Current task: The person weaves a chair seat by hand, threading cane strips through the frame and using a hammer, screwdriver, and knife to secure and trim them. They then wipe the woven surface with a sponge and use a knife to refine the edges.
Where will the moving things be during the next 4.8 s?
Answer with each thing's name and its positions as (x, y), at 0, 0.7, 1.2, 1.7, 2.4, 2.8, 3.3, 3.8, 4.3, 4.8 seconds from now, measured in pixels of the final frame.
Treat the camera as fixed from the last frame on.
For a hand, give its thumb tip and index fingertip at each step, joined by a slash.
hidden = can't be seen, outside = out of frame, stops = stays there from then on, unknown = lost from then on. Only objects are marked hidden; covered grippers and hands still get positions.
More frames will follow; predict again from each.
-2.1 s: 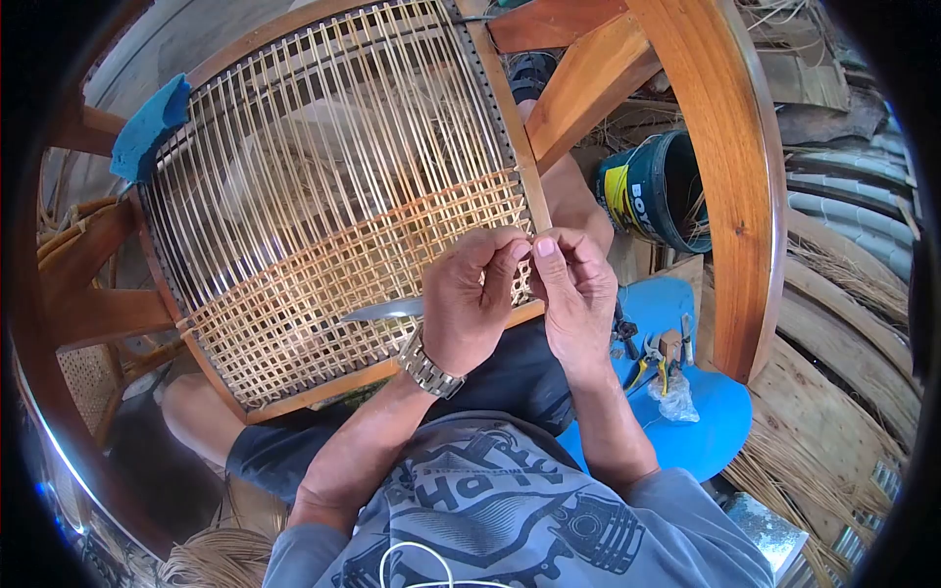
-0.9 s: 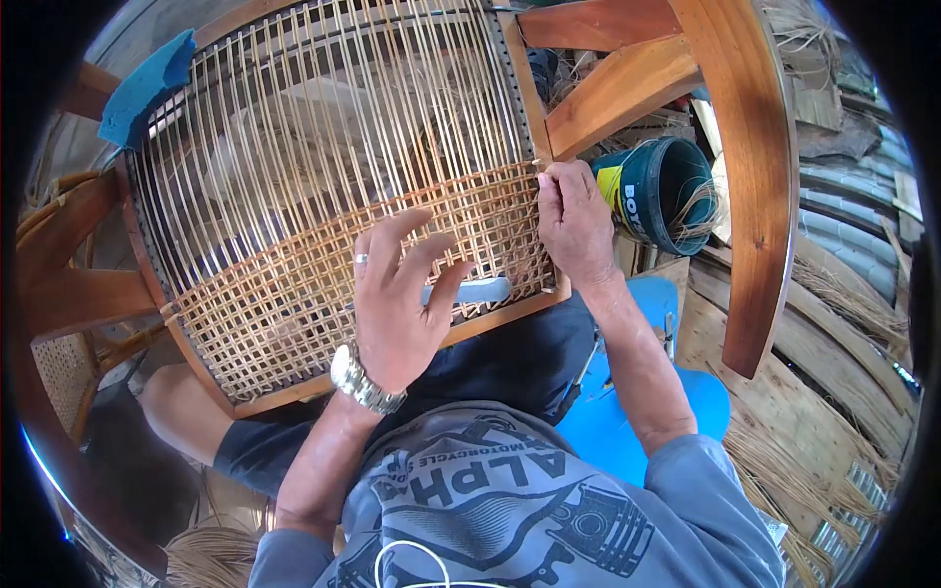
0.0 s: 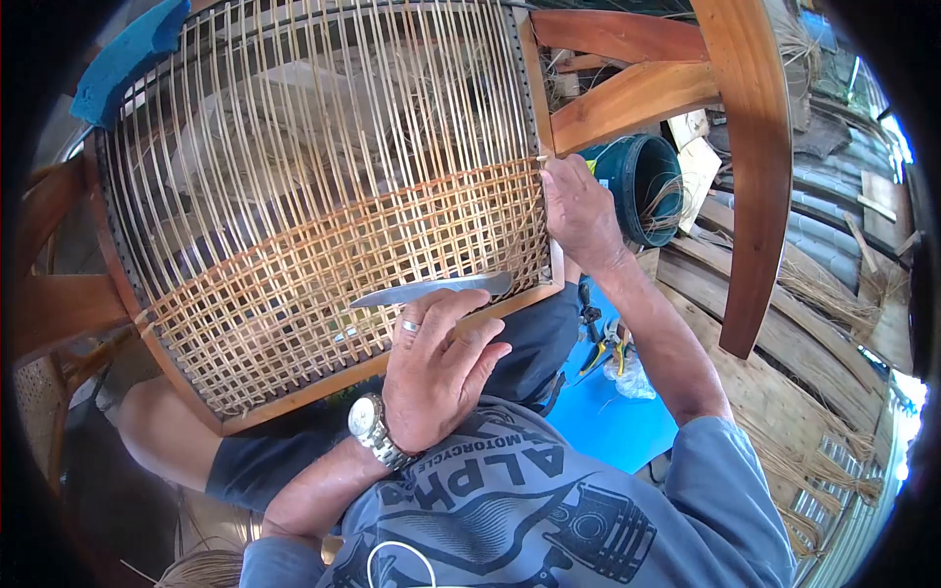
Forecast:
small metal hammer: hidden (604, 372) (573, 344) (616, 329) (667, 243) (661, 239) (654, 240) (667, 242) (681, 259) (578, 360)
left hand: (500, 353)/(493, 324) (552, 194)/(545, 173) (557, 183)/(545, 165) (558, 178)/(545, 169) (550, 177)/(539, 178) (548, 177)/(542, 178) (547, 178)/(539, 182) (548, 179)/(540, 181) (552, 180)/(539, 176) (555, 185)/(558, 165)
right hand: (548, 183)/(548, 173) (598, 212)/(604, 182) (563, 352)/(567, 353) (603, 338)/(603, 333) (619, 240)/(618, 215) (611, 237)/(609, 210) (608, 239)/(602, 210) (615, 238)/(607, 210) (631, 261)/(627, 234) (571, 365)/(578, 359)

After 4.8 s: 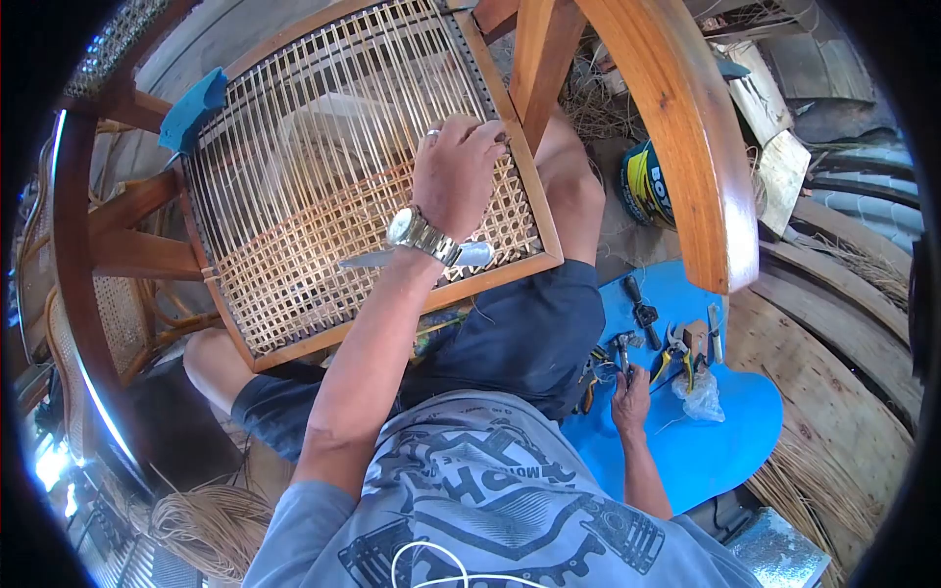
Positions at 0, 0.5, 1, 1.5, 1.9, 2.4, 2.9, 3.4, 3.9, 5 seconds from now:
steel knife: (412, 257) (412, 257) (412, 257) (412, 257) (412, 257) (412, 257) (412, 257) (390, 265) (410, 291) (717, 149)
left hand: (500, 147)/(499, 128) (522, 142)/(512, 134) (483, 218)/(446, 173) (323, 283)/(278, 258) (230, 269)/(208, 255) (281, 256)/(246, 232) (355, 291)/(313, 259) (352, 291)/(345, 283) (347, 321)/(352, 310) (227, 300)/(257, 297)
right hand: (622, 372)/(631, 366) (617, 371)/(628, 371) (626, 362)/(641, 349) (483, 257)/(484, 229) (516, 243)/(520, 225) (632, 180)/(612, 168) (558, 208)/(548, 190) (535, 251)/(553, 216) (366, 290)/(365, 291) (802, 135)/(738, 79)

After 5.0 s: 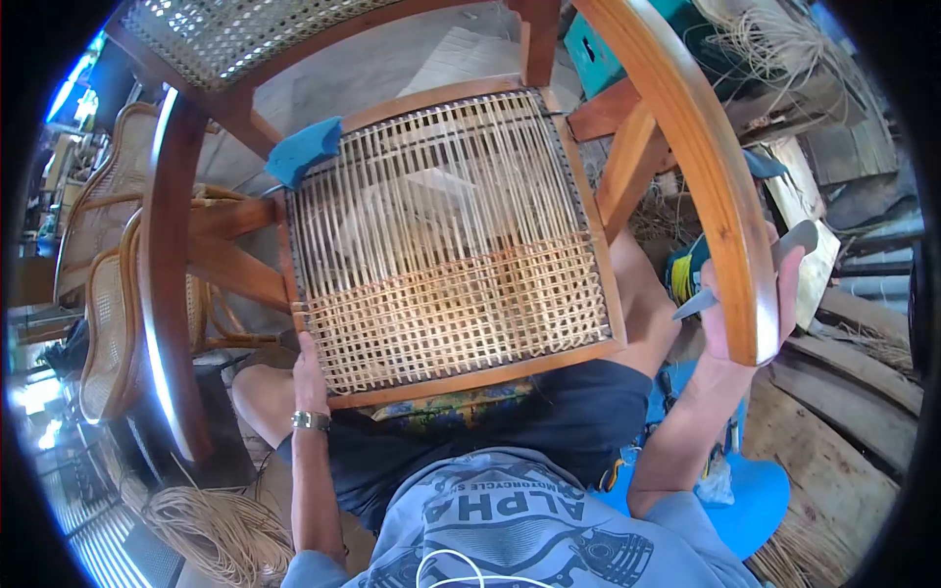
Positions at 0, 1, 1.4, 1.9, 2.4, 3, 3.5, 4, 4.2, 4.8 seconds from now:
wooden armchair with woven cane seat: (441, 247) (443, 246) (443, 246) (443, 246) (443, 246) (443, 246) (443, 246) (443, 246) (443, 246) (422, 249)
steel knife: (743, 273) (630, 279) (714, 353) (664, 447) (681, 470) (681, 470) hidden hidden hidden hidden
small metal hammer: hidden hidden (653, 456) (653, 456) (653, 456) (653, 456) (654, 453) (700, 461) (678, 462) (774, 369)
black and yellow screwdriver: hidden hidden hidden (632, 439) (632, 439) (631, 421) (417, 377) (257, 403) (238, 373) (250, 436)
left hand: (301, 332)/(325, 337) (548, 222)/(552, 214) (521, 254)/(534, 228) (594, 416)/(601, 389) (544, 403)/(550, 383) (674, 453)/(672, 446) (415, 377)/(430, 361) (250, 402)/(251, 382) (235, 375)/(233, 352) (173, 437)/(188, 408)
right hand: (807, 260)/(763, 222) (625, 281)/(632, 294) (705, 351)/(697, 345) (646, 455)/(640, 449) (645, 462)/(655, 454) (656, 471)/(671, 455) (654, 437)/(659, 428) (729, 460)/(723, 453) (703, 486)/(690, 497) (810, 370)/(806, 336)

